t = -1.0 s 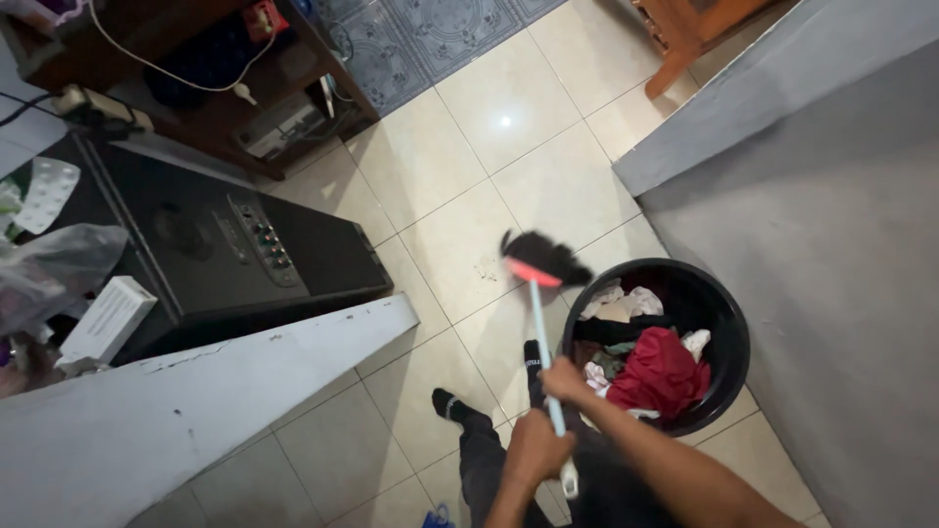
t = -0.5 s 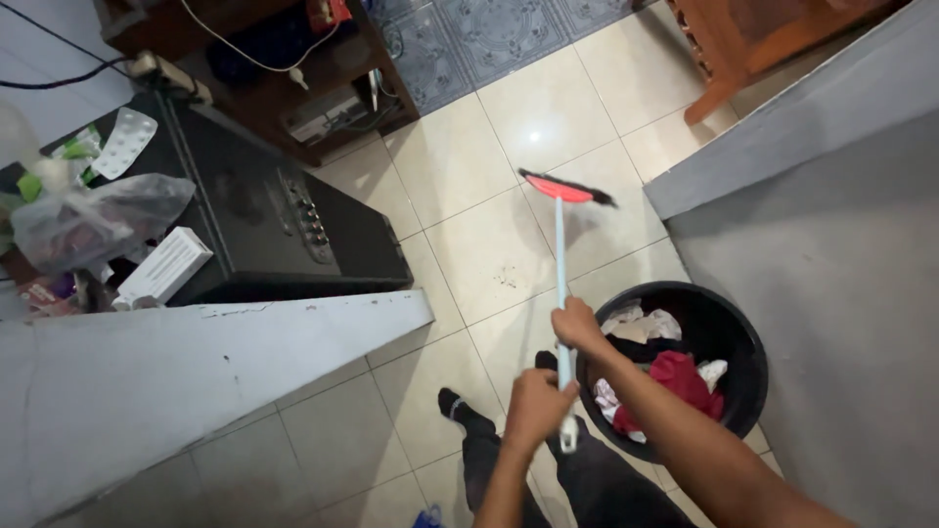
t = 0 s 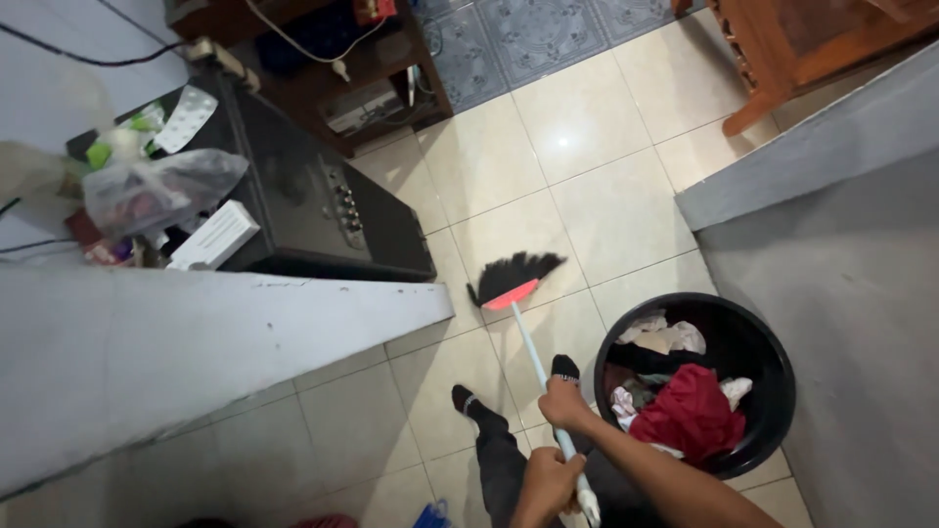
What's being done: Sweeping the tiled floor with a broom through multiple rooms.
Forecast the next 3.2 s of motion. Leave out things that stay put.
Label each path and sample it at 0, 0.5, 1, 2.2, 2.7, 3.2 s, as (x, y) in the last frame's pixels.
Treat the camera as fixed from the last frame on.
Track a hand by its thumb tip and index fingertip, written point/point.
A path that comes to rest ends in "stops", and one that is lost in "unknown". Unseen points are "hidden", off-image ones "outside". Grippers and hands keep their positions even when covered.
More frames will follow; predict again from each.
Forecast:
broom with red head, black bristles and pale blue handle: (536, 362) (520, 284) (524, 413) (330, 462) outside outside
left hand: (581, 453)/(573, 477) (561, 373)/(564, 387) (551, 512)/outside outside outside outside
right hand: (546, 391)/(552, 390) (531, 312)/(533, 309) (531, 422)/(540, 420) (339, 409)/(348, 412) (174, 504)/(169, 498) outside

